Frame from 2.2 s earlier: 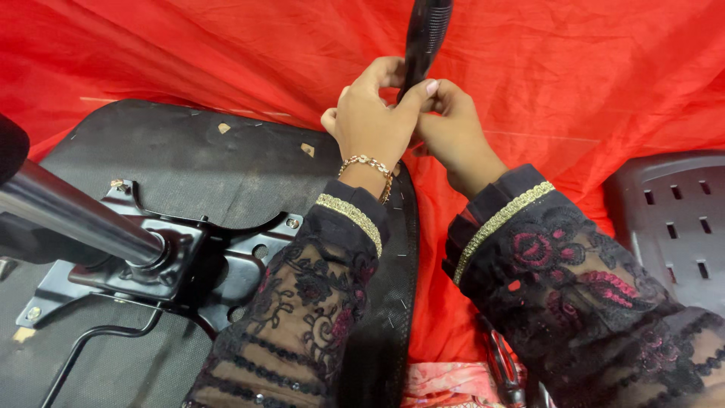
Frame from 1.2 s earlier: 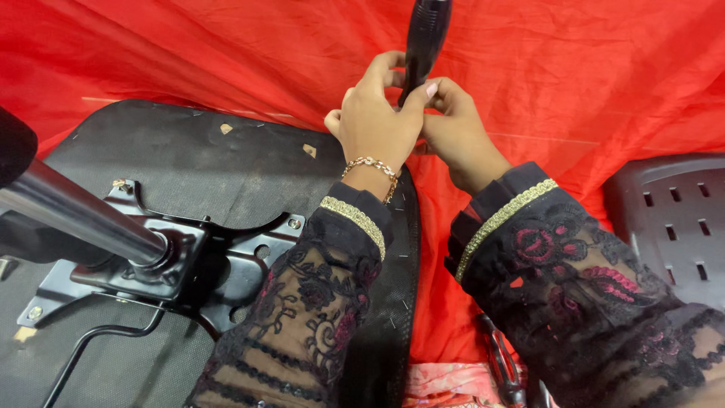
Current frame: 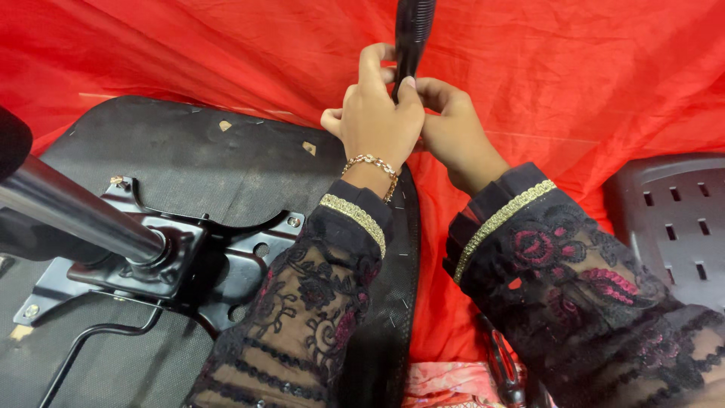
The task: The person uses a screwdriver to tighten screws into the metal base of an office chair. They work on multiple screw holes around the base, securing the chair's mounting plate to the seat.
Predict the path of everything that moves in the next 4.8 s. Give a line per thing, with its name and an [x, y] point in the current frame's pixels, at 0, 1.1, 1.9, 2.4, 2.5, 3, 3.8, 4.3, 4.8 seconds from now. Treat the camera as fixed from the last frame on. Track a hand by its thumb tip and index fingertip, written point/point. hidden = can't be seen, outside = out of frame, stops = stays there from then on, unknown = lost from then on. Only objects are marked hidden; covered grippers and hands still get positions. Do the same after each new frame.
black-handled screwdriver: [404, 74] [414, 77] [419, 75] [416, 73] [416, 73] [411, 74] [409, 76] stops
left hand: [412, 86]/[396, 53] [433, 83]/[405, 67] [438, 80]/[421, 64] [430, 80]/[411, 61] [428, 81]/[408, 57] [428, 79]/[405, 53] [437, 77]/[409, 61] [430, 76]/[406, 66] [437, 76]/[407, 60]
right hand: [402, 103]/[398, 90] [406, 103]/[407, 97] [410, 103]/[399, 90] [417, 102]/[408, 85] [412, 102]/[406, 93] [407, 103]/[399, 84] [407, 111]/[412, 91] [404, 111]/[400, 89] [401, 114]/[404, 91]

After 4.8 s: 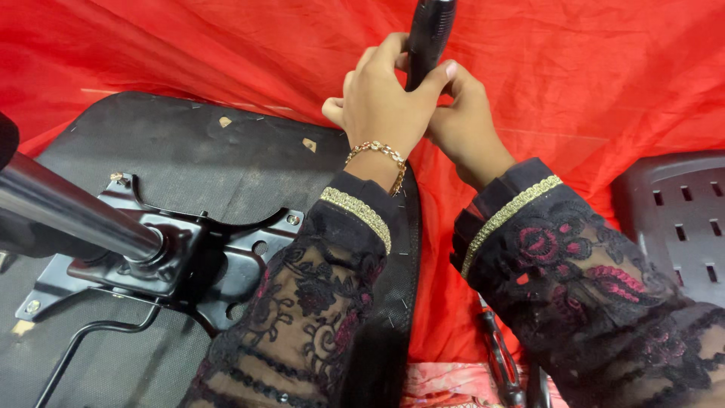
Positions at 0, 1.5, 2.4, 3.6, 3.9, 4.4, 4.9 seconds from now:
left hand: [450, 67]/[419, 50] [437, 71]/[411, 45] [439, 77]/[412, 57] [429, 81]/[404, 54] [431, 79]/[403, 54] [425, 82]/[403, 61] [430, 84]/[421, 66]
right hand: [411, 106]/[415, 83] [406, 97]/[403, 84] [403, 109]/[403, 79] [401, 106]/[399, 79] [399, 96]/[408, 92] [404, 101]/[399, 93] [408, 103]/[402, 77]

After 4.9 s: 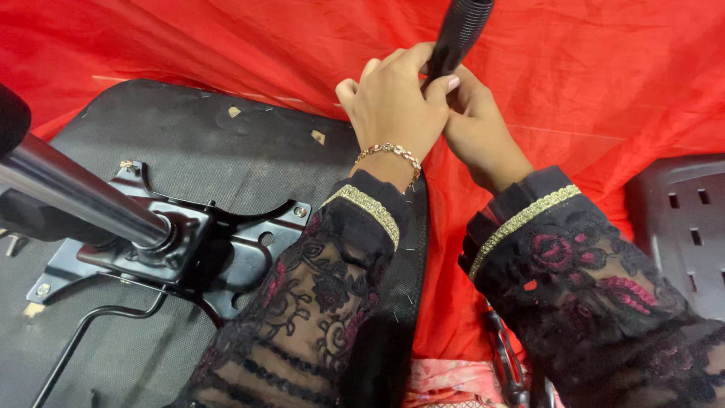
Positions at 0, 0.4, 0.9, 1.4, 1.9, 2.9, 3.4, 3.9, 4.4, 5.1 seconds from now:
black-handled screwdriver: [438, 70] [438, 72] [442, 60] [429, 62] [459, 72] [546, 173] [494, 247] [430, 266] [423, 263] [420, 277]
left hand: [451, 76]/[442, 56] [413, 102]/[415, 55] [411, 157]/[404, 144] [405, 153]/[401, 147] [399, 153]/[400, 148] [412, 216]/[399, 196] [224, 362]/[209, 341] outside outside outside
right hand: [427, 95]/[421, 68] [416, 92]/[419, 74] [432, 65]/[424, 65] [418, 82]/[422, 70] [427, 83]/[454, 59] [529, 166]/[516, 165] [499, 226]/[472, 241] [427, 247]/[412, 254] [417, 248]/[407, 253] [412, 269]/[397, 271]

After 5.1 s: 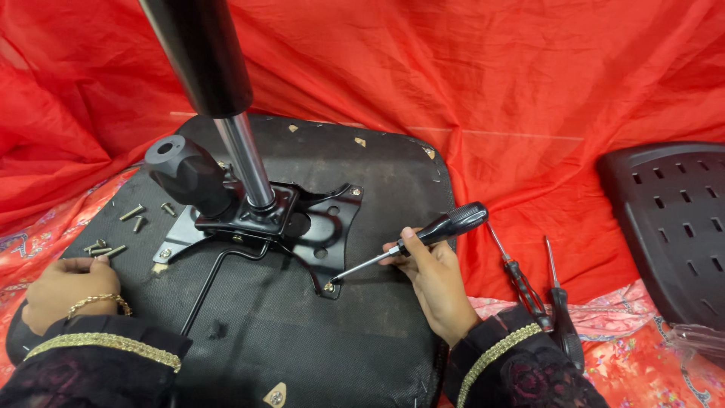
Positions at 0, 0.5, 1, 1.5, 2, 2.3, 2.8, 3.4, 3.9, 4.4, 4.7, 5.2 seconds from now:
black-handled screwdriver: [418, 239] [418, 240] [453, 208] [473, 150] [463, 132] [465, 127] [456, 121] [417, 99] [404, 89] [381, 76] [386, 75] [386, 67]
metal screw: hidden [95, 258] [352, 192] [371, 149] [374, 147] [369, 137] [373, 142] [372, 140] [373, 138] [375, 134] [375, 132] [379, 129]
left hand: [105, 256]/[98, 269] [84, 257]/[91, 261] [356, 190]/[346, 183] [372, 150]/[369, 144] [372, 143]/[370, 138] [369, 139]/[368, 132] [372, 141]/[371, 134] [376, 141]/[373, 133] [375, 140]/[374, 132] [378, 137]/[370, 132] [375, 135]/[373, 129] [381, 135]/[376, 126]
right hand: [411, 231]/[402, 236] [416, 231]/[403, 241] [446, 201]/[444, 206] [461, 155]/[469, 145] [452, 134]/[461, 126] [451, 129]/[460, 121] [443, 123]/[452, 115] [407, 100]/[416, 93] [392, 93]/[400, 79] [377, 90]/[377, 63] [368, 82]/[378, 70] [368, 69]/[376, 58]

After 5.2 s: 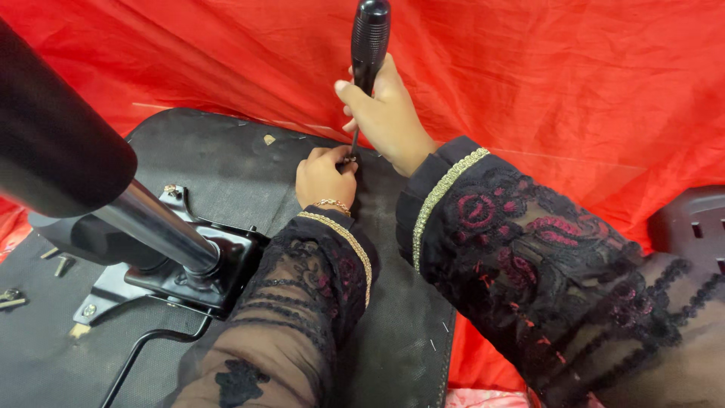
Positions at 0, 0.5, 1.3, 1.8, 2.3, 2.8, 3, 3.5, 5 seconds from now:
black-handled screwdriver: [364, 82] [360, 74] [373, 75] [363, 71] [359, 74] [352, 73] [365, 74] [366, 80] [355, 76]
right hand: [338, 82]/[351, 68] [350, 77]/[356, 53] [350, 71]/[371, 55] [349, 73]/[361, 54] [346, 73]/[358, 48] [344, 66]/[348, 50] [341, 67]/[356, 63] [336, 75]/[359, 58] [349, 86]/[353, 63]

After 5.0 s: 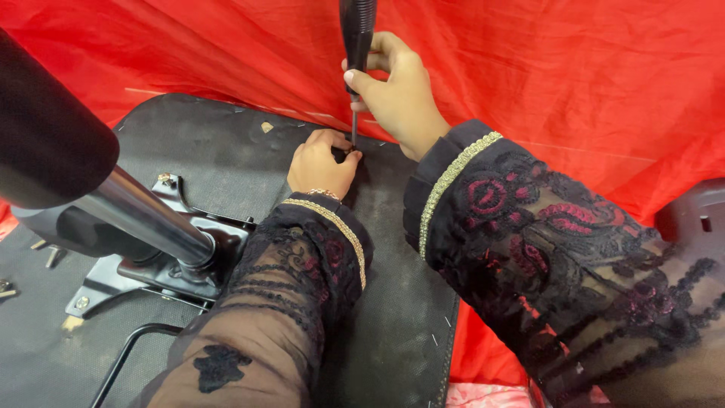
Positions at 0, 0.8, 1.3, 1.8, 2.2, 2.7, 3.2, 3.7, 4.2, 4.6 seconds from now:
black-handled screwdriver: [356, 63] [372, 70] [385, 74] [384, 73] [385, 77] [383, 81] [385, 81] [435, 121] [460, 160] [463, 179]
metal screw: [352, 150] [360, 149] [367, 150] [362, 148] [358, 148] [357, 152] [355, 154] [352, 155] stops
left hand: [357, 154]/[346, 148] [351, 152]/[353, 145] [354, 153]/[355, 145] [353, 154]/[354, 145] [353, 156]/[352, 146] [355, 161]/[348, 154] [354, 165]/[347, 156] [349, 166]/[346, 163] [341, 172]/[340, 161] [333, 208]/[331, 181]
right hand: [350, 74]/[353, 50] [354, 83]/[364, 69] [360, 85]/[370, 63] [357, 80]/[369, 65] [359, 85]/[382, 52] [361, 90]/[379, 58] [364, 87]/[377, 66] [418, 114]/[437, 107] [450, 148]/[461, 152] [455, 163]/[464, 168]

